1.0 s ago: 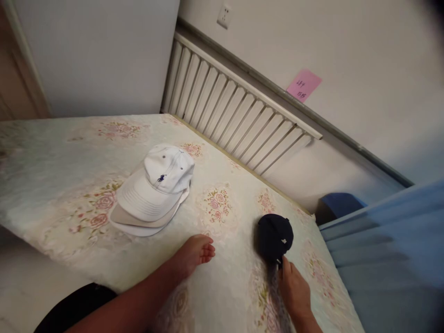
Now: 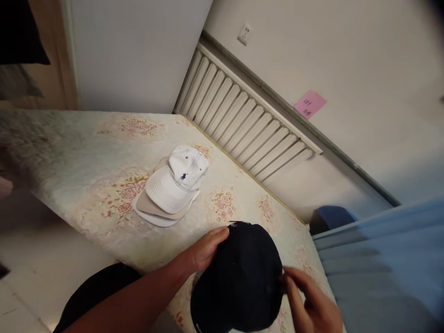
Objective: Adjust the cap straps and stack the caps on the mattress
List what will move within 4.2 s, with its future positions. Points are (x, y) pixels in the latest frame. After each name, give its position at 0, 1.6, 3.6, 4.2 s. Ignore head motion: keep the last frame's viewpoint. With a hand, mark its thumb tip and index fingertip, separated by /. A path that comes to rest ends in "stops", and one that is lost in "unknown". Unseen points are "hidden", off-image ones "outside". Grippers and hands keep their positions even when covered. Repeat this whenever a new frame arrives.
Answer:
dark navy baseball cap: (239, 277) (228, 280) (182, 166) (182, 166)

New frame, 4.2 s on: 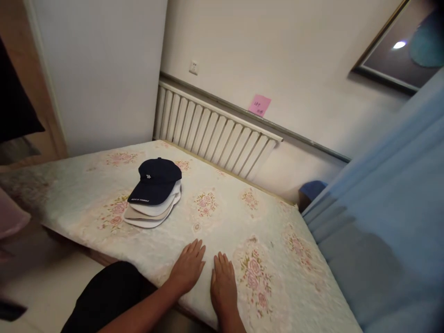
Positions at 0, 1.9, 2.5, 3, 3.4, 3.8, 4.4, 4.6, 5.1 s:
left hand: (202, 260)/(206, 247) (207, 231)/(208, 246) stops
right hand: (217, 271)/(214, 256) (244, 249)/(236, 264) unknown

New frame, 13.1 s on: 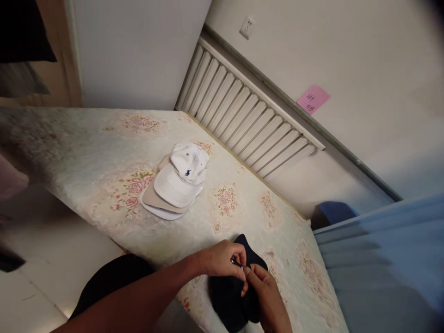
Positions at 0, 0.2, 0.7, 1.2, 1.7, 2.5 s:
left hand: (245, 281)/(244, 267) (246, 284)/(245, 268) (243, 282)/(244, 272) (241, 284)/(246, 271) (244, 276)/(246, 269) (239, 250)/(237, 242)
right hand: (244, 265)/(247, 284) (244, 265)/(246, 281) (246, 268)/(249, 285) (247, 269)/(252, 284) (247, 270)/(249, 274) (251, 307)/(246, 299)

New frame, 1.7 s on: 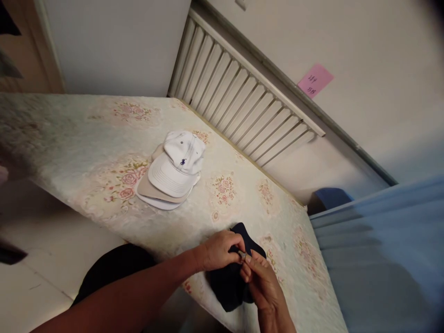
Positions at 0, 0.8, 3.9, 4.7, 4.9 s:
dark navy baseball cap: (234, 274) (237, 266) (252, 246) (243, 246) (239, 240)
left hand: (242, 261)/(243, 254) (236, 236)/(235, 229) unknown
right hand: (244, 255)/(246, 259) (248, 288)/(244, 281) (271, 263)/(272, 242) (258, 258)/(254, 244) (263, 258)/(264, 248)

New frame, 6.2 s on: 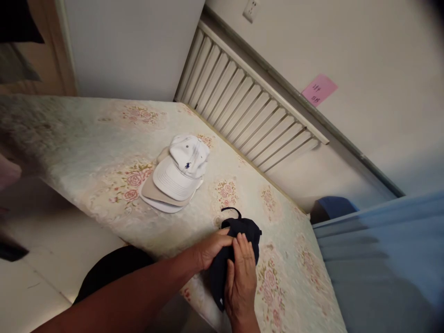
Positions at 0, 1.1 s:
right hand: (231, 260)/(235, 240) (259, 252)/(262, 238)

